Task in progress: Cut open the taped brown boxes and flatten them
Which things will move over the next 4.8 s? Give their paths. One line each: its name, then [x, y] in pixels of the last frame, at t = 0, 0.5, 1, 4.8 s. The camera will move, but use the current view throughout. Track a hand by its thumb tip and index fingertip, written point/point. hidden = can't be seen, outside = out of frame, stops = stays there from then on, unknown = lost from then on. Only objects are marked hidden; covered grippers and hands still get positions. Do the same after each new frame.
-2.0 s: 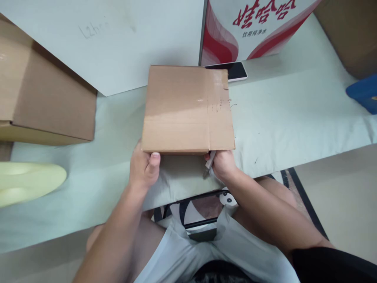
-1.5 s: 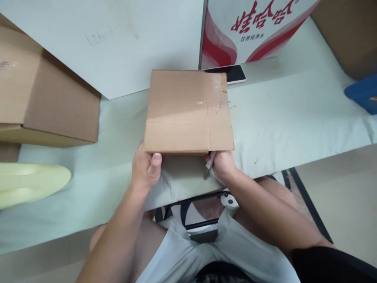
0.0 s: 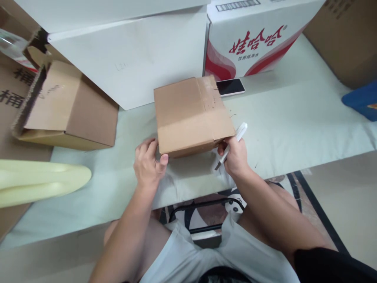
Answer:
small brown cardboard box: [191, 116] [190, 116] [183, 118] [182, 133]
white utility knife: [232, 145] [229, 144] [231, 140] [230, 136]
left hand: [165, 156]/[162, 142] [147, 149]/[159, 138] [156, 157]/[149, 134] unknown
right hand: [224, 137]/[224, 144] [220, 131]/[218, 137] [216, 140]/[219, 148] [215, 135]/[217, 140]

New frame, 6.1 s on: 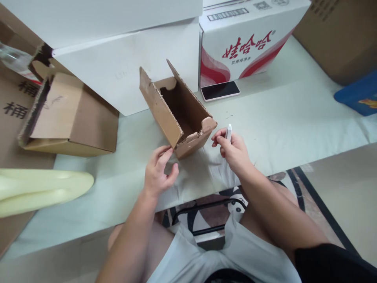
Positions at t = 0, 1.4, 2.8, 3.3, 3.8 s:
small brown cardboard box: [178, 114] [167, 133] [169, 135] stops
white utility knife: [229, 134] [219, 141] [219, 152] stops
left hand: [173, 163]/[174, 150] [170, 167]/[163, 154] unknown
right hand: [216, 137]/[215, 139] [207, 145]/[204, 142] [210, 153]/[209, 145] stops

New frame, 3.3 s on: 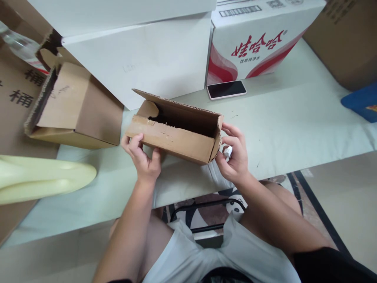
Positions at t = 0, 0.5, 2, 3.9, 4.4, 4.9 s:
small brown cardboard box: [176, 130] [177, 129] [177, 128] hidden [165, 144] [179, 145]
white utility knife: [227, 151] [226, 150] [227, 143] [214, 145] [213, 139] [220, 143]
right hand: [216, 152]/[215, 144] [218, 150]/[215, 145] [218, 145]/[215, 142] [203, 150]/[199, 145] [209, 142]/[202, 148] [209, 144]/[205, 142]

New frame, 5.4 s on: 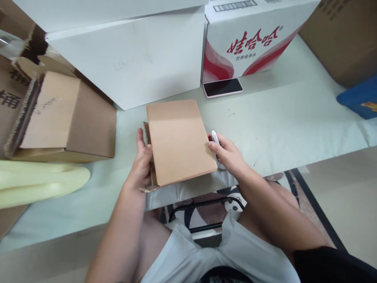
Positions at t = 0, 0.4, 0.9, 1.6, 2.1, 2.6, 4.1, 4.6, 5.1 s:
white utility knife: [216, 141] [214, 141] [213, 140] [210, 139] stops
left hand: [151, 142]/[142, 129] [149, 150]/[159, 139] [150, 149]/[157, 135] [150, 147]/[159, 136] [150, 146]/[159, 136] [149, 146]/[160, 138] [150, 145]/[161, 139] stops

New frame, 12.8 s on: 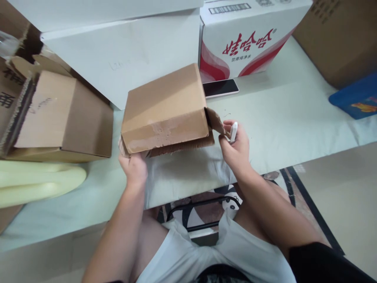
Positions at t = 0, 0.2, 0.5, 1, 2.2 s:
small brown cardboard box: [168, 112] [170, 112] [171, 112] [182, 112] [184, 115]
white utility knife: [233, 133] [233, 135] [224, 136] [237, 130] [240, 128]
left hand: [140, 140]/[126, 129] [141, 139]/[138, 134] [142, 139]/[136, 130] [145, 144]/[142, 136] [148, 144]/[144, 134]
right hand: [220, 137]/[222, 125] [222, 143]/[222, 127] [212, 142]/[216, 127] [222, 131]/[226, 133] [220, 129]/[227, 132]

